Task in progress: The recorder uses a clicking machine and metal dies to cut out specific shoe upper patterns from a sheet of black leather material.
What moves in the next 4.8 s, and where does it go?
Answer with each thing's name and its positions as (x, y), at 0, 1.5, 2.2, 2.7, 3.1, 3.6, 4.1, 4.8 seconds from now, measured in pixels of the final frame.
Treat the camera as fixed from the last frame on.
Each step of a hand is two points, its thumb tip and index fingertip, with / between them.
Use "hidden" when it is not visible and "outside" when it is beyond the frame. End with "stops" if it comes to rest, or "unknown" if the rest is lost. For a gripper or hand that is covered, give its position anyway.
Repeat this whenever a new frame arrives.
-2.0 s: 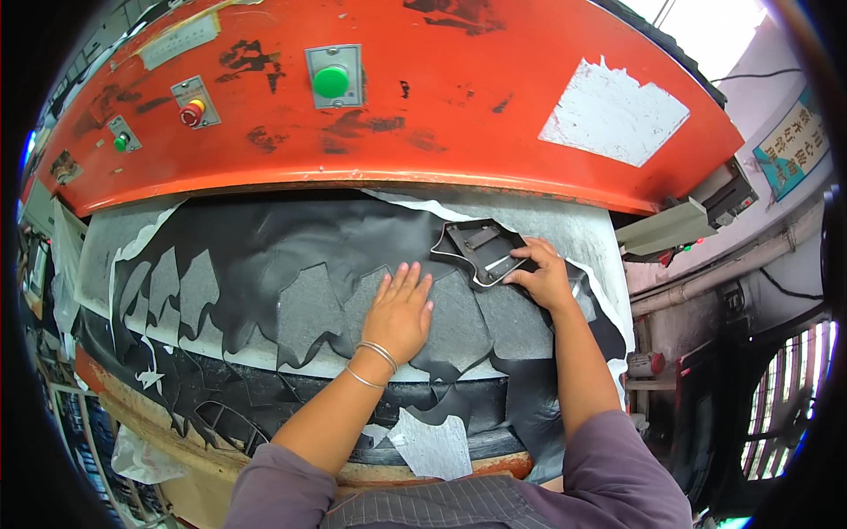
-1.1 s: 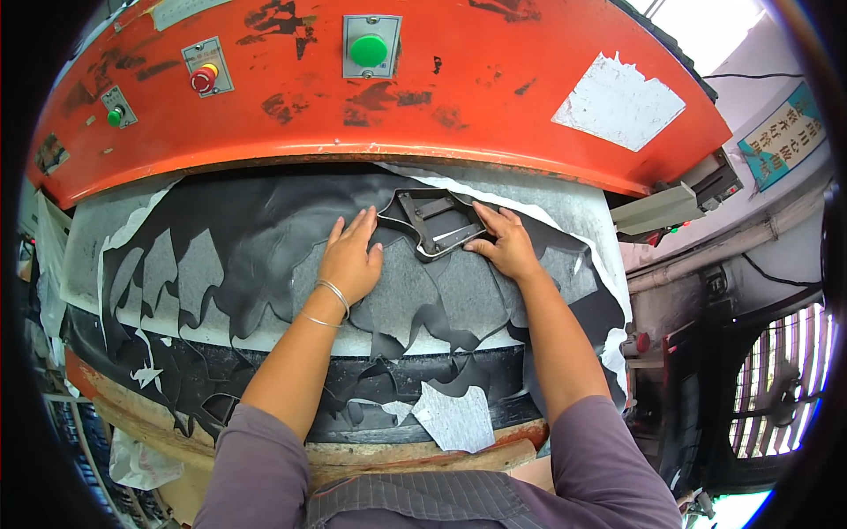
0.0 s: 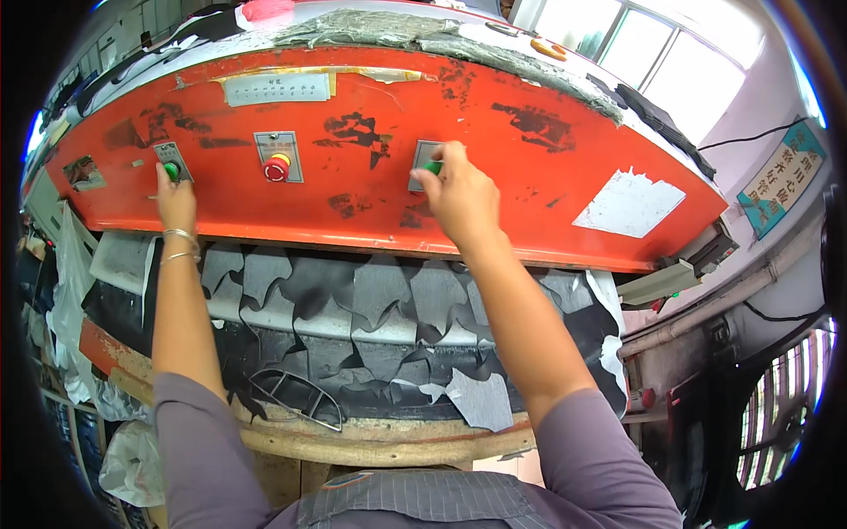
angular metal cutting die: hidden (482, 235) (539, 415) (521, 394) (391, 415) stops
half-oval metal cutting die: (296, 398) (296, 398) (296, 398) (296, 398) (290, 414) (495, 319) (520, 262) (525, 261)
grey-backed cut leather piece: hidden hidden (516, 430) (448, 440) (443, 437) (436, 432) stops
left hand: (178, 184)/(156, 173) (403, 271)/(398, 249) (537, 425)/(529, 381) (429, 461)/(413, 444) (310, 450)/(298, 446) (457, 362)/(451, 350) (488, 274)/(479, 237) (484, 277)/(473, 239)
right hand: (418, 180)/(442, 161) (485, 255)/(495, 229) (547, 424)/(524, 412) (522, 417)/(507, 397) (400, 449)/(378, 433) (521, 336)/(519, 307) (544, 281)/(550, 260) (547, 279)/(554, 253)

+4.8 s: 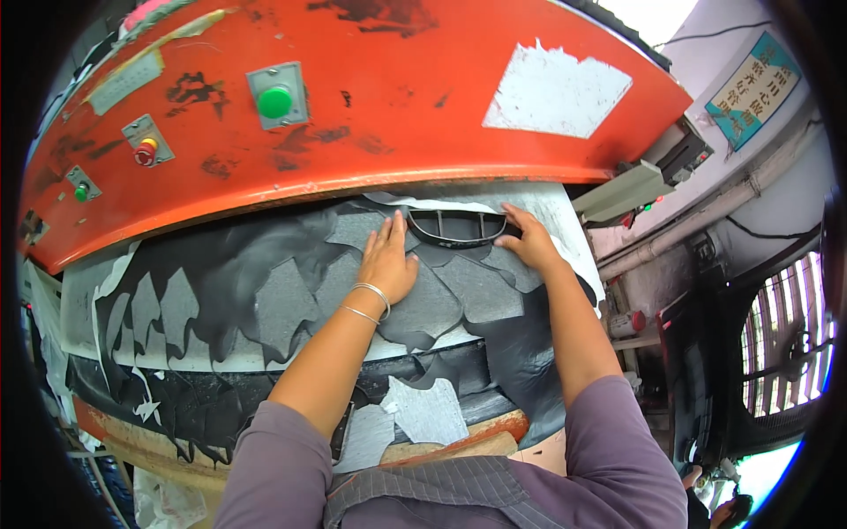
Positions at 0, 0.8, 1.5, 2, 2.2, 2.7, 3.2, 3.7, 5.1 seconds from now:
angular metal cutting die: (322, 441) (322, 441) (322, 441) (322, 441) (322, 441) (322, 441) (322, 441) (314, 442) (175, 302)
half-oval metal cutting die: (457, 226) (455, 232) (453, 239) (463, 211) (490, 260) (598, 298) (198, 446) (212, 446) (212, 446)
black leather sheet: (278, 258) (278, 258) (278, 258) (256, 287) (261, 305) (271, 310) (285, 296) (235, 307) (235, 307)
left hand: (405, 256)/(385, 211) (148, 375)/(146, 363) (286, 480)/(284, 480) (239, 415)/(233, 422) (238, 444)/(234, 452) (150, 412)/(143, 405) (122, 379)/(116, 376) (168, 367)/(163, 340) (167, 361)/(155, 331)
right hand: (491, 242)/(498, 207) (333, 406)/(349, 379) (436, 432)/(434, 401) (474, 237)/(489, 205) (500, 283)/(514, 237) (606, 318)/(592, 305) (212, 470)/(209, 429) (299, 467)/(312, 440) (188, 354)/(178, 298)

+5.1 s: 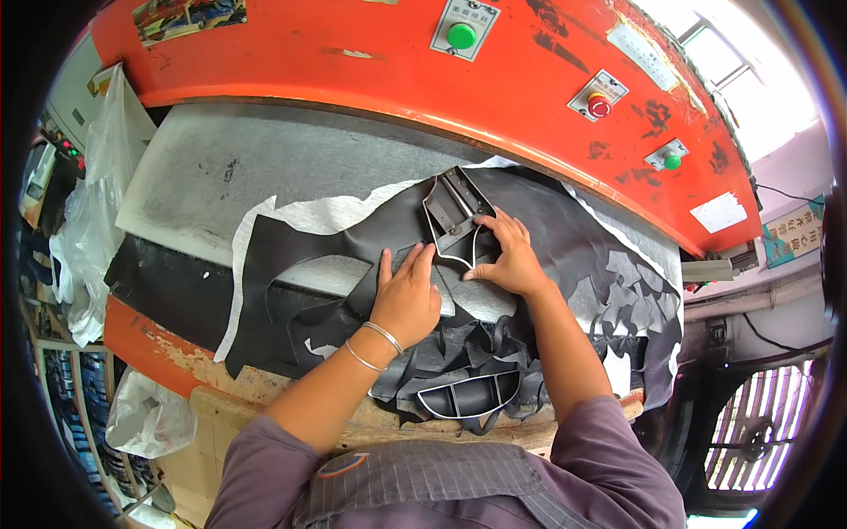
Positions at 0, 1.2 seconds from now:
left hand: (430, 286)/(427, 245) (405, 262)/(395, 213)
right hand: (466, 283)/(480, 219) (484, 232)/(495, 220)

